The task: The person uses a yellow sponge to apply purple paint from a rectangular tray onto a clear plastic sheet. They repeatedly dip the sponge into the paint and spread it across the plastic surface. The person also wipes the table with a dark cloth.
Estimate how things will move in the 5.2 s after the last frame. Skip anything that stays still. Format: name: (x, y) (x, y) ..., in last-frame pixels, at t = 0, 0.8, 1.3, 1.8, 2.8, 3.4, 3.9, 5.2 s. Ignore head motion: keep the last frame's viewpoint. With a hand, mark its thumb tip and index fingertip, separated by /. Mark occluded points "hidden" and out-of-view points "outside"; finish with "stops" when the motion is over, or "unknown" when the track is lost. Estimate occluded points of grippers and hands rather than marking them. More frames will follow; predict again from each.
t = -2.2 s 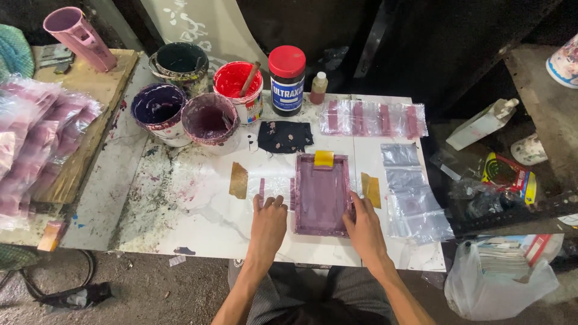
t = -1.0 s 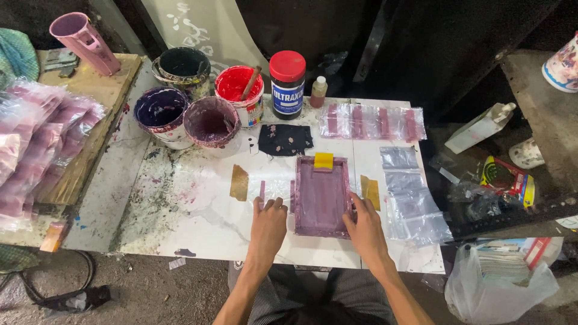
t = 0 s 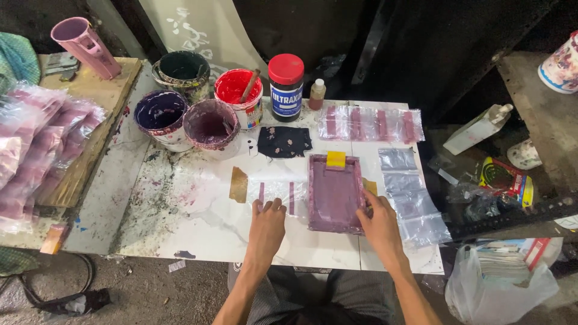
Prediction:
purple rectangular tray frame: (336, 194) (350, 202) stops
yellow sponge: (336, 160) (350, 166) stops
left hand: (275, 216)/(282, 215) (271, 218)/(280, 211) (271, 217)/(280, 211) (273, 218)/(280, 213) (272, 217)/(279, 215) (282, 219)/(299, 205) (332, 241)/(330, 208) (332, 243)/(328, 208)
right hand: (359, 211)/(363, 191) (378, 220)/(381, 199) stops

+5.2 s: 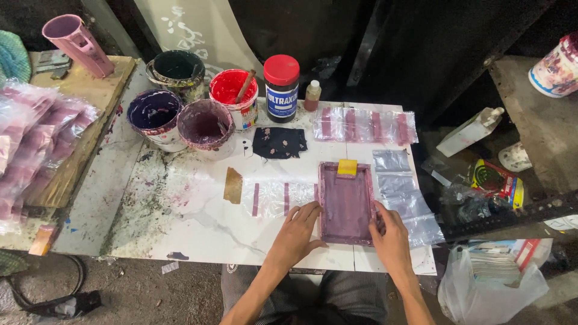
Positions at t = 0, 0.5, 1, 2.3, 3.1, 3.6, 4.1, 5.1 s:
yellow sponge: (347, 167) (347, 167) (347, 167) (352, 177) (355, 194) (348, 200) (345, 198) (344, 195)
right hand: (372, 223)/(376, 201) (372, 223)/(375, 201) (364, 187)/(363, 171) (358, 180)/(352, 179) (358, 201)/(354, 201) (355, 204)/(352, 208) (349, 205)/(348, 207) (350, 201)/(348, 203)

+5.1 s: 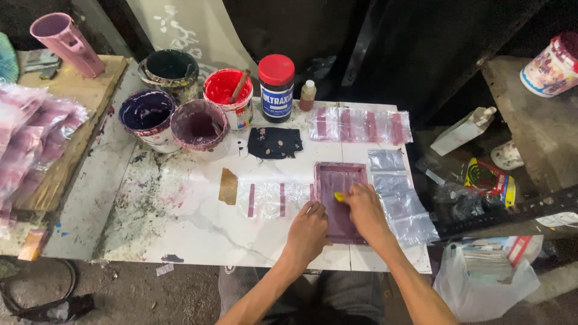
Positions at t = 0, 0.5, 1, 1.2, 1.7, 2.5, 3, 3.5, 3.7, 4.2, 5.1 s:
yellow sponge: (340, 196) (342, 194) (337, 204) (340, 225) (339, 183) (340, 194) (344, 227) (332, 181) (335, 202) (344, 193) (336, 187)
right hand: (347, 203)/(344, 204) (351, 200)/(341, 197) (352, 209)/(335, 202) (353, 232)/(342, 226) (343, 186)/(344, 192) (346, 199)/(345, 202) (354, 231)/(354, 234) (338, 182)/(336, 186) (342, 207)/(339, 208) (352, 197)/(349, 203) (341, 187)/(343, 193)

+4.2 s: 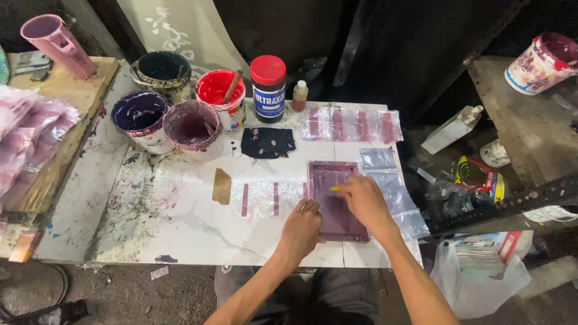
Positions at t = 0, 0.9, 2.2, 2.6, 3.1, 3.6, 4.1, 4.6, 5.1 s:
yellow sponge: (336, 189) (328, 184) (331, 169) stops
left hand: (323, 245)/(315, 219) (321, 244)/(314, 219) (325, 241)/(316, 222) (326, 241)/(315, 220) (289, 220)/(304, 205) (287, 223)/(294, 221) (289, 220)/(293, 227) stops
right hand: (343, 193)/(341, 199) (334, 183)/(335, 189) (336, 171)/(331, 163) (350, 167)/(343, 153) (359, 219)/(364, 199) (360, 224)/(364, 201) (360, 223)/(363, 201) (360, 223)/(363, 200) (361, 217)/(363, 201)

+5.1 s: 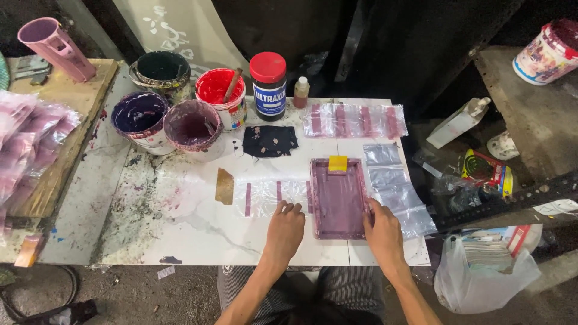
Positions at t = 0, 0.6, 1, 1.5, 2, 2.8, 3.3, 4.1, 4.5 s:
purple rectangular tray frame: (339, 199) (341, 197) (344, 194) (334, 193) (259, 199) (205, 203) (199, 202) stops
yellow sponge: (338, 163) (340, 162) (344, 160) (333, 156) (255, 159) (207, 168) (202, 167) stops
left hand: (294, 218)/(297, 227) (295, 221)/(299, 222) (294, 220)/(299, 221) (303, 203)/(311, 191) (221, 218)/(229, 202) (178, 210)/(182, 211) (176, 201)/(173, 207) (262, 201)/(259, 188) (273, 198)/(281, 171)
right hand: (366, 215)/(367, 199) (368, 214)/(368, 202) (369, 212)/(370, 201) (359, 215)/(363, 201) (285, 214)/(288, 198) (225, 220)/(228, 212) (233, 214)/(233, 214) (345, 185)/(342, 184) (344, 189)/(344, 186)

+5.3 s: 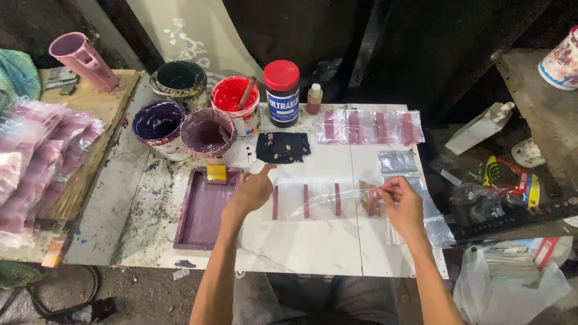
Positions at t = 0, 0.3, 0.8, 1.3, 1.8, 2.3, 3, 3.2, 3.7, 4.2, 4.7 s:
clear plastic sheet with purple stripes: (321, 200) (322, 203) (324, 203) (354, 169) (379, 122) (378, 119) (371, 124) stops
dark cloth: (283, 147) (283, 147) (283, 147) (283, 147) (283, 147) (283, 147) (305, 190) (299, 211) (275, 169) (286, 227) (293, 242)
left hand: (265, 189)/(275, 171) (267, 200)/(270, 175) (266, 203)/(263, 173) (292, 162)/(287, 132) (323, 120)/(316, 96) (324, 117)/(319, 98) (298, 191)/(308, 185) (254, 195)/(265, 187) (241, 195)/(249, 179) (245, 193)/(253, 177) (261, 199)/(269, 181)
right hand: (380, 193)/(385, 190) (380, 198)/(386, 195) (381, 202)/(386, 203) (413, 176)/(413, 178) (431, 122)/(432, 120) (434, 118)/(437, 117) (305, 190)/(296, 175) (291, 223)/(283, 220) (265, 176)/(257, 162) (276, 232)/(266, 223) (291, 252)/(271, 236)

